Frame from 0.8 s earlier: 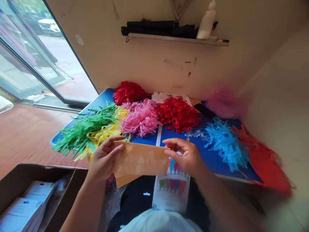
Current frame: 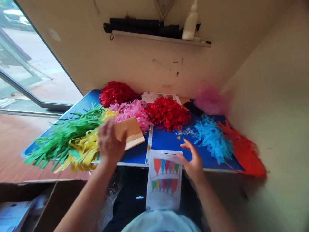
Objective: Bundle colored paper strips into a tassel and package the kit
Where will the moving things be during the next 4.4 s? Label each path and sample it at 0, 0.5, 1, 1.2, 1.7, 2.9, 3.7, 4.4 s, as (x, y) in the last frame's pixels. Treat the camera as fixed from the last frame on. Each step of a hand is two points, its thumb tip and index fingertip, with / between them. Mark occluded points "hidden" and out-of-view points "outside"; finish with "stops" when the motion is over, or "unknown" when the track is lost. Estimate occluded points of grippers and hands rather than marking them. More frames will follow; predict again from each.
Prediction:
stack of white printed tassel kit packaging: (165, 180) (176, 194) (198, 195) (207, 193) (196, 184) (195, 182) (194, 177) (192, 191)
left hand: (132, 130)/(125, 121) (170, 189)/(176, 179) (185, 190)/(196, 184) (191, 190)/(202, 184) (186, 191)/(195, 183) (189, 195)/(197, 199) (186, 188)/(198, 176) (166, 220)/(154, 181)
right hand: (177, 151)/(183, 138) (189, 190)/(204, 165) (207, 189)/(227, 169) (237, 208)/(253, 183) (210, 201)/(206, 195) (205, 189)/(205, 191) (201, 186)/(204, 184) unknown

